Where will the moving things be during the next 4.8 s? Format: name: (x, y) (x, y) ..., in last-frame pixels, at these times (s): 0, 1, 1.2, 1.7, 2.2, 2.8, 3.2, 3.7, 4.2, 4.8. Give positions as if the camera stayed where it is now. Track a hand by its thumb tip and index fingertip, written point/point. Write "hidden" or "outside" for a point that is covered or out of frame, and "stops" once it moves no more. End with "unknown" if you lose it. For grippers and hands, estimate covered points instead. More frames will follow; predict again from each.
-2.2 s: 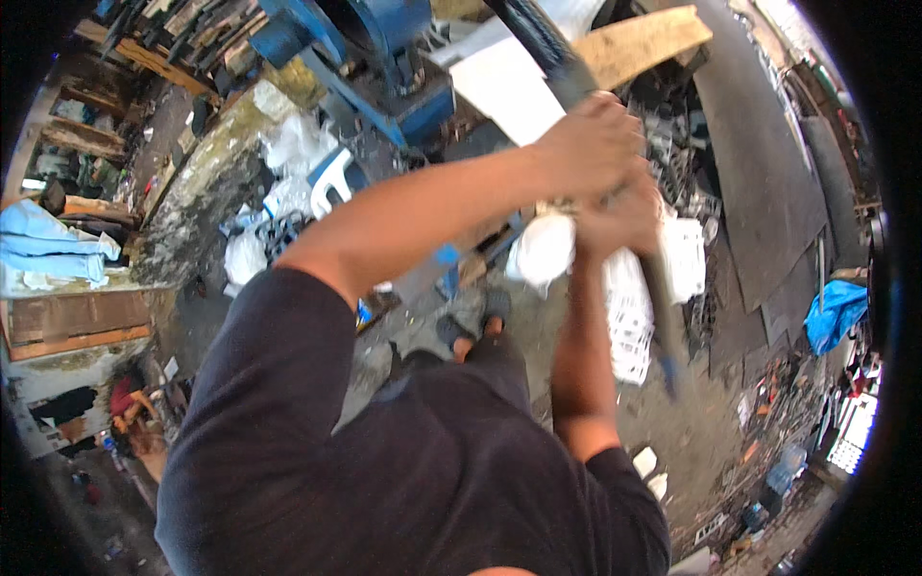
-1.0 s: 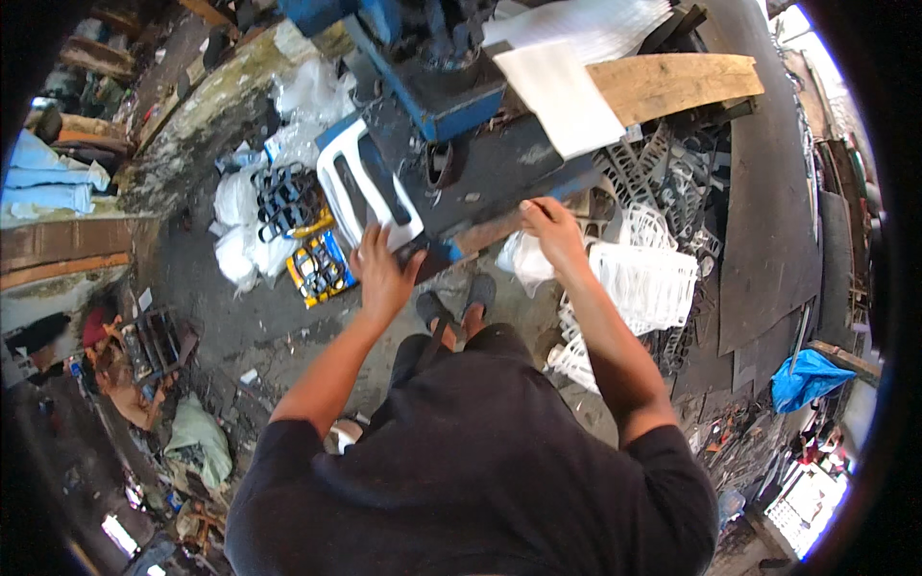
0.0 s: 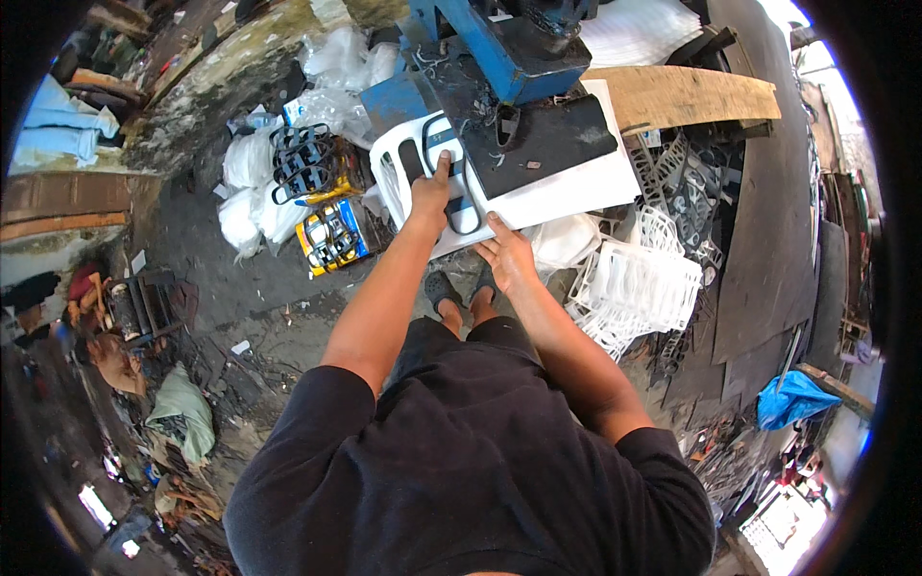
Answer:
blue sole-shaped cutting die: (449, 173) (498, 188) (529, 232) (552, 263) (546, 259) (519, 266) (561, 269) (646, 251) (552, 217) (444, 166)
stack of white sheets with sole-shaped holes: (468, 202) (441, 175) (454, 186) (454, 186) (454, 186) (454, 186) (454, 186) (476, 177) (465, 178) (463, 198)
bunch of white sole cutouts: (449, 173) (497, 182) (530, 231) (563, 250) (586, 238) (558, 232) hidden hidden hidden hidden
left hand: (446, 152)/(439, 179) (440, 162)/(411, 161) (534, 272)/(506, 185) (547, 287)/(561, 243) (548, 283)/(542, 241) (524, 288)/(508, 249) (583, 282)/(566, 243) (451, 160)/(450, 160) (444, 181)/(444, 179) (430, 188)/(432, 185)
right hand: (494, 214)/(487, 214) (538, 172)/(556, 142) (554, 228)/(568, 202) (569, 263)/(569, 253) (593, 243)/(606, 235) (564, 224)/(579, 221) (590, 265)/(564, 263) (669, 257)/(652, 233) (536, 277)/(560, 223) (435, 214)/(450, 178)

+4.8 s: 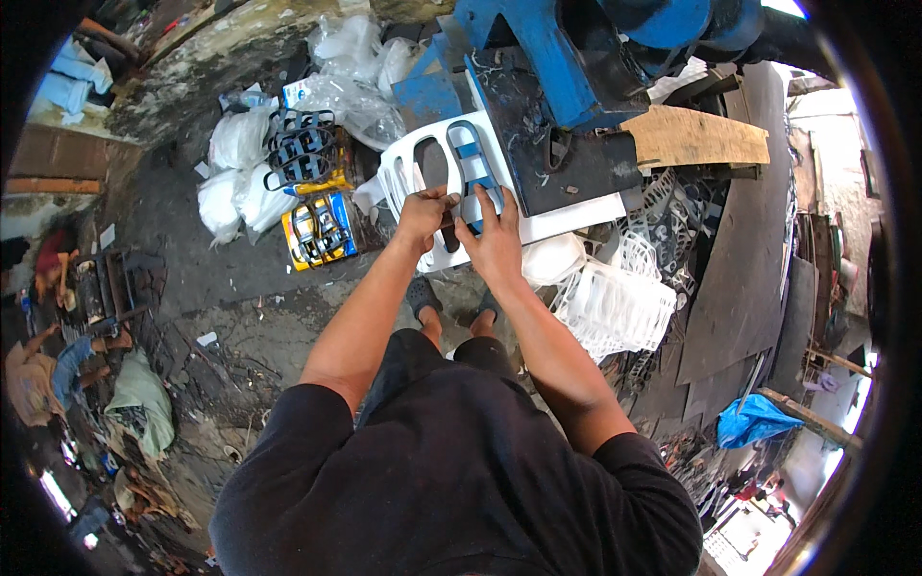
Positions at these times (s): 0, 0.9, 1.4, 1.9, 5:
stack of white sheets with sole-shaped holes: (483, 209) (502, 192) (499, 197) (500, 191) (438, 171)
left hand: (453, 194)/(452, 190) (472, 126)/(468, 122) (470, 110)/(473, 105) (470, 124)/(468, 124) (513, 232)/(498, 210)
right hand: (461, 222)/(481, 188) (559, 218)/(549, 219) (523, 227)/(523, 212) (549, 223)/(542, 222) (841, 183)/(845, 180)

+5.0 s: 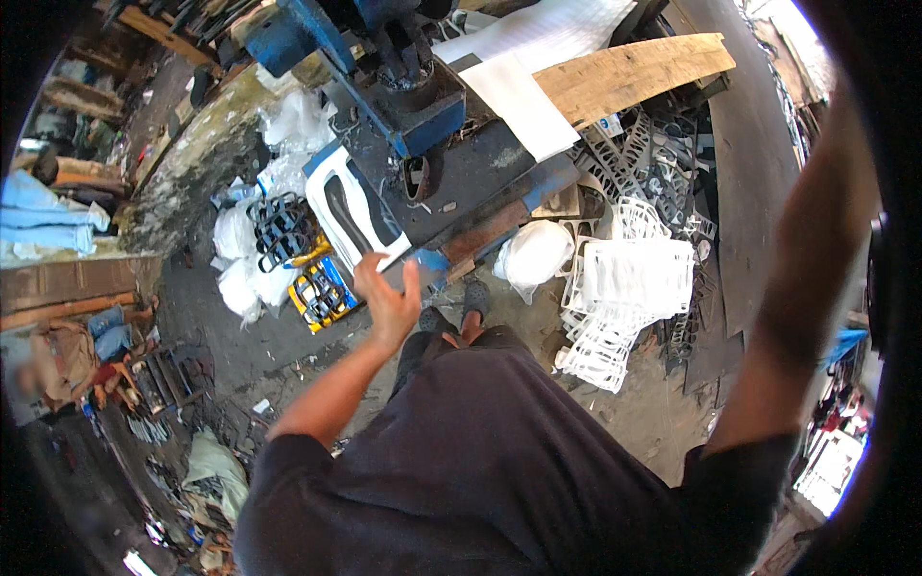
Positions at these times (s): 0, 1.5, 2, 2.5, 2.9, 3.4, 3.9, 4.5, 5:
blue sole-shaped cutting die: hidden (382, 241) (405, 256) (486, 281) (513, 299) (507, 285) (526, 273) (588, 240) (504, 272)
stack of white sheets with sole-shaped holes: (360, 216) (360, 216) (387, 232) (417, 246) (417, 246) (417, 246) (417, 246) (429, 232) (425, 220)
bunch of white sole cutouts: hidden (388, 238) (432, 248) (496, 260) (524, 291) (545, 249) (551, 238) hidden hidden
left hand: (410, 265)/(384, 254) (375, 234)/(388, 234) (390, 215)/(383, 218) (489, 306)/(481, 254) (519, 317)/(516, 276) (518, 297)/(507, 266) (536, 283)/(510, 267) (408, 212)/(416, 211) (401, 213)/(401, 211)
right hand: (716, 15)/(738, 12) (386, 252)/(423, 232) (424, 243)/(438, 205) (497, 280)/(506, 262) (528, 289)/(525, 289) (557, 249)/(562, 235) (546, 281)/(534, 289) (593, 243)/(591, 223) (498, 305)/(516, 258)

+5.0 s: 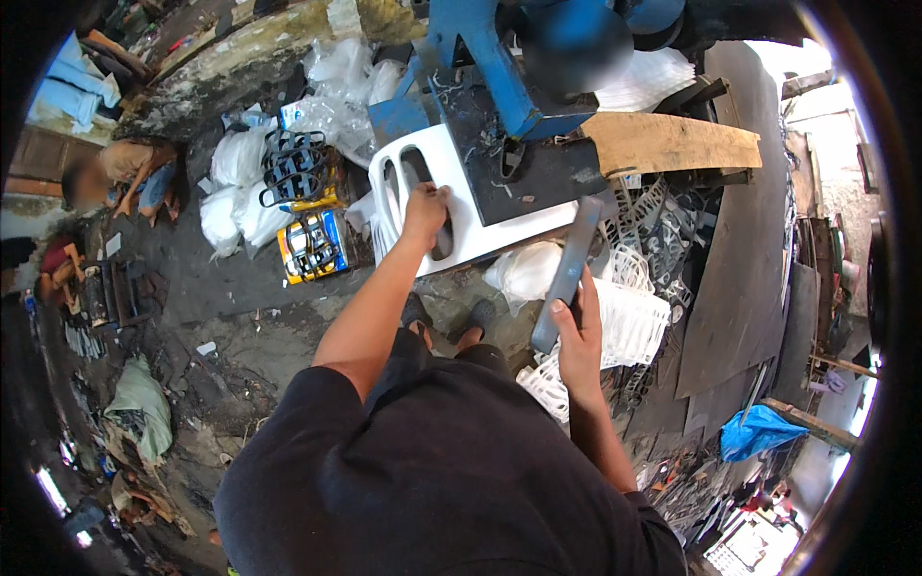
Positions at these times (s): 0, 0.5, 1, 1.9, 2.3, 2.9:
blue sole-shaped cutting die: (568, 274) (439, 185) (441, 185) hidden hidden hidden
stack of white sheets with sole-shaped holes: (461, 204) (444, 222) (446, 225) (467, 223) (471, 218) (473, 217)
left hand: (447, 189)/(445, 188) (421, 204)/(428, 201) (422, 201)/(426, 200) (434, 146)/(443, 122) (432, 156)/(445, 133) (438, 156)/(450, 128)
right hand: (557, 302)/(578, 264) (434, 230)/(447, 195) (448, 237)/(467, 212) (496, 244)/(496, 238) (482, 245)/(497, 236) (475, 240)/(515, 237)

